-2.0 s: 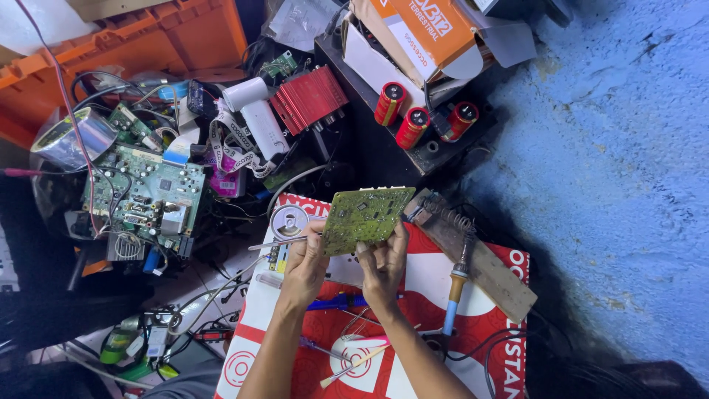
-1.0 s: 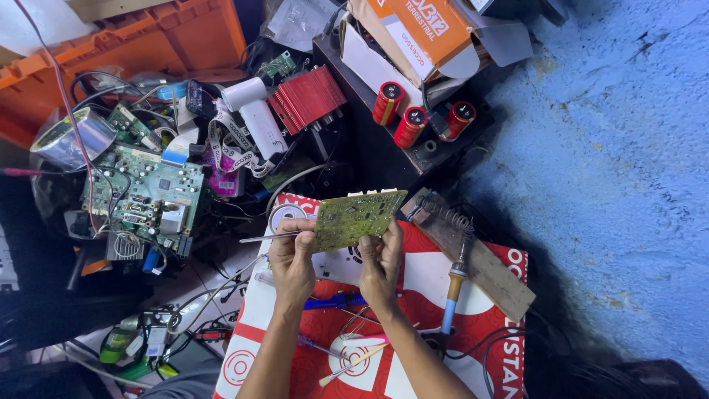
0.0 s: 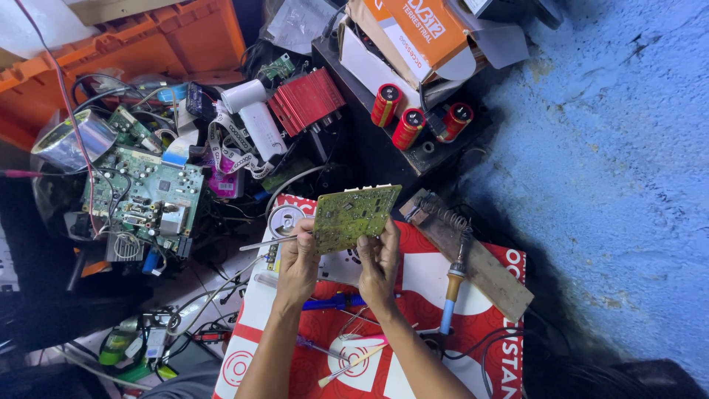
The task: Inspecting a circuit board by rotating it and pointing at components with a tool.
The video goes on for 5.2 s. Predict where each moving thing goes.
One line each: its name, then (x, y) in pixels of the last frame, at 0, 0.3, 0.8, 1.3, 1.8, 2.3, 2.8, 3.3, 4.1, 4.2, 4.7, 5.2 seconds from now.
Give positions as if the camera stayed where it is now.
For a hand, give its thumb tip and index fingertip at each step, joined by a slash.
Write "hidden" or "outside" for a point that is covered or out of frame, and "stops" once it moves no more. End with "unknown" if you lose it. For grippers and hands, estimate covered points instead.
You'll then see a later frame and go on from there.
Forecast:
green and tan circuit board: (353, 217) (352, 217) (347, 212) (347, 211) (354, 218) (376, 245) (378, 253) (373, 238) (371, 228) (371, 228) (371, 234) (373, 248)
metal tweezers: (274, 242) (273, 239) (272, 234) (272, 233) (274, 237) (300, 260) (306, 270) (297, 259) (293, 253) (292, 253) (295, 255) (301, 264)
left hand: (302, 231)/(333, 228) (303, 225)/(332, 221) (296, 227)/(314, 226) (300, 225)/(315, 232) (310, 227)/(317, 229) (314, 252)/(340, 242) (320, 262)/(340, 251) (316, 251)/(335, 242) (312, 243)/(331, 237) (311, 243)/(330, 239) (309, 247)/(331, 240) (312, 256)/(336, 248)
right hand: (362, 240)/(385, 215) (361, 240)/(384, 215) (357, 240)/(379, 213) (358, 240)/(379, 214) (360, 240)/(386, 214) (361, 261)/(396, 219) (361, 249)/(402, 215) (364, 241)/(405, 207) (347, 236)/(395, 201) (348, 236)/(395, 203) (348, 240)/(393, 203) (355, 242)/(386, 220)

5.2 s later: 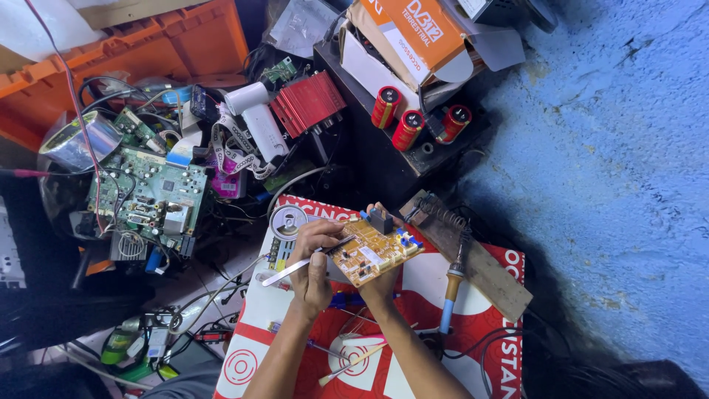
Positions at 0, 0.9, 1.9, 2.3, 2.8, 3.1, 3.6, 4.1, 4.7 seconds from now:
green and tan circuit board: (374, 248) (372, 235) (350, 217) (345, 215) (346, 215) (347, 215) (348, 214) (356, 213) (376, 246)
metal tweezers: (304, 263) (298, 256) (281, 233) (279, 230) (279, 229) (280, 228) (281, 226) (286, 233) (301, 256)
left hand: (314, 254)/(338, 247) (309, 247)/(335, 241) (312, 226)/(325, 246) (306, 218)/(318, 225) (300, 226)/(315, 219) (301, 227)/(315, 222) (303, 220)/(320, 216) (310, 227)/(325, 222) (314, 254)/(336, 245)

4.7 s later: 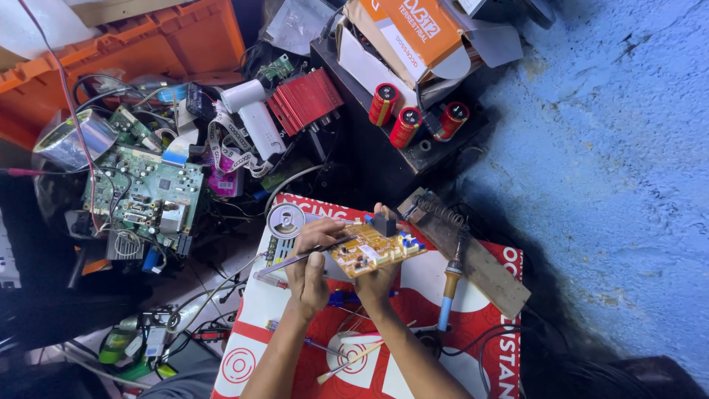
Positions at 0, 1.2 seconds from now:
green and tan circuit board: (374, 246) (371, 261)
metal tweezers: (299, 257) (320, 289)
left hand: (312, 255)/(335, 246) (334, 289)/(350, 262)

